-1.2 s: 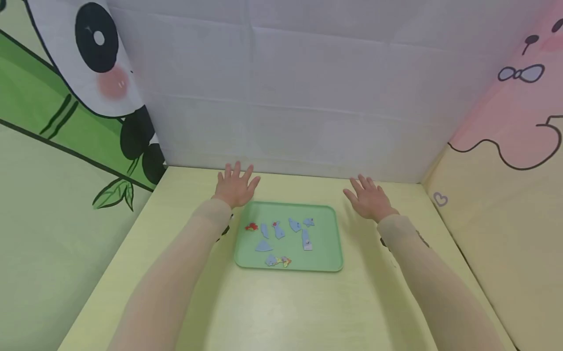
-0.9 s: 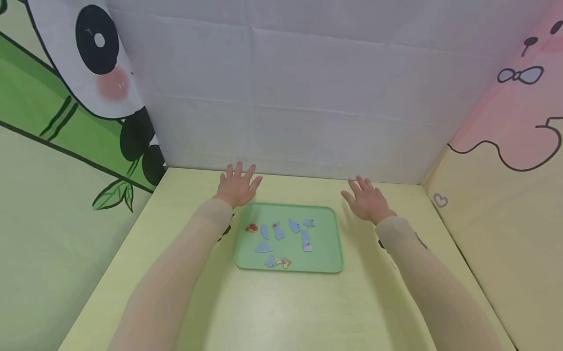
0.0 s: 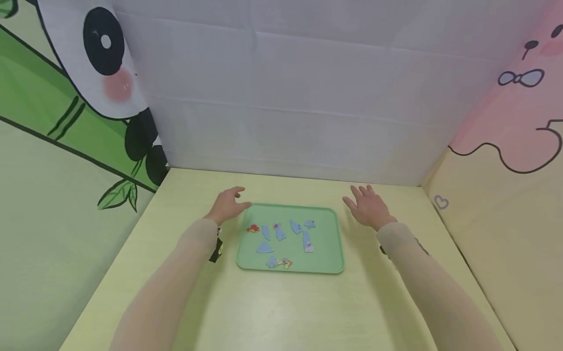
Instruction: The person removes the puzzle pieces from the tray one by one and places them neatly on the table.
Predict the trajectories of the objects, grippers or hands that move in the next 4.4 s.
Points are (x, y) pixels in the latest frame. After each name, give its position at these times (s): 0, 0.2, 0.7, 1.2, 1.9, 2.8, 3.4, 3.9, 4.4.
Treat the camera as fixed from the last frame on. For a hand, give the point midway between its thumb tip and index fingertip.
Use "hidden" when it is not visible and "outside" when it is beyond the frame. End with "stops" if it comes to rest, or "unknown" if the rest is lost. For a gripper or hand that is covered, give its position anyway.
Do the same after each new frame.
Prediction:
left hand: (240, 195) (237, 200) (238, 215) (236, 222) stops

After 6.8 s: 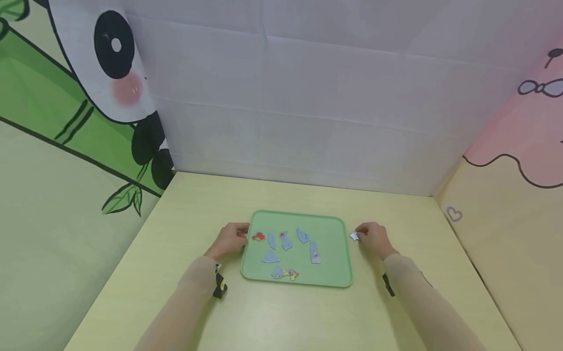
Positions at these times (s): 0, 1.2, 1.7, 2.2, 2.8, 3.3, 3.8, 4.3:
right hand: (349, 232) (343, 226) (330, 226) (315, 235) (305, 250) (305, 250) (306, 248) (308, 245)

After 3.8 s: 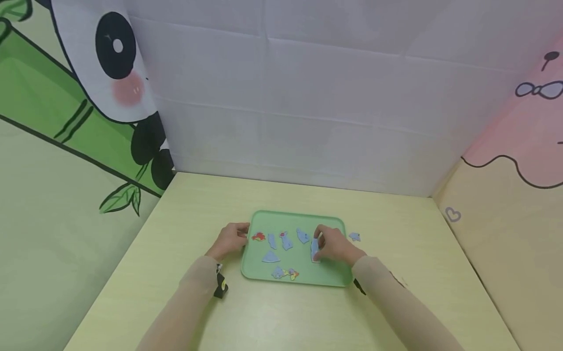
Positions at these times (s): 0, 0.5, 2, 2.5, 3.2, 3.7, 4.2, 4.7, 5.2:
long blue puzzle piece with pink mark: (315, 251) (316, 250) (371, 238) stops
right hand: (306, 247) (308, 244) (363, 232) (363, 233) (362, 234) (362, 234) (361, 234) (357, 229) (335, 227)

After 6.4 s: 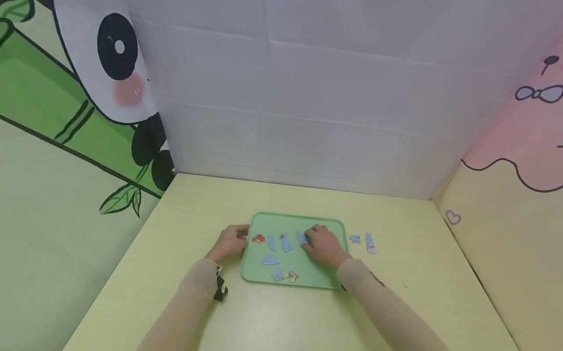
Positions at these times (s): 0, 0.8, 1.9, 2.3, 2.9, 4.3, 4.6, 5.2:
pointed blue puzzle piece: (302, 237) (302, 239) (331, 231) (356, 229) (382, 235) (385, 244) stops
right hand: (296, 239) (296, 240) (325, 231) (348, 228) (374, 236) (378, 245) (377, 245) (373, 238)

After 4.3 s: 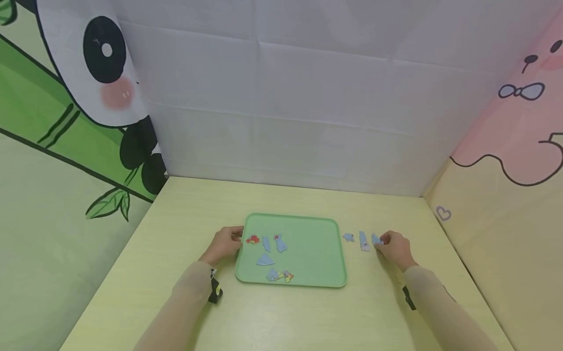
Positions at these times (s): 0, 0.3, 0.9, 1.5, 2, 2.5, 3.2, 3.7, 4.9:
right hand: (370, 242) (370, 243) (365, 236) (339, 228) (310, 228) (289, 231) (272, 239) (270, 242) (275, 237)

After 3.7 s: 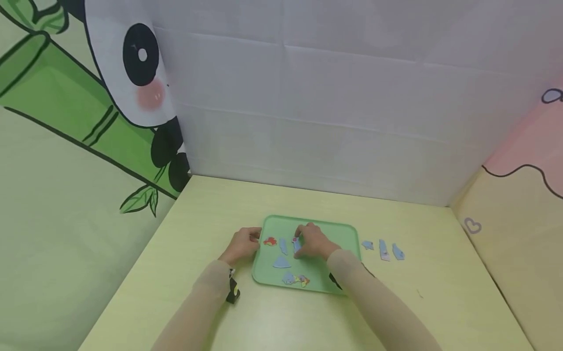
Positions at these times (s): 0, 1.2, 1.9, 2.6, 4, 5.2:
blue puzzle piece with red-spotted tip: (297, 247) (299, 245) (310, 244) (332, 241) (371, 243) (406, 254)
right hand: (287, 246) (292, 241) (304, 238) (326, 235) (364, 237) (400, 249)

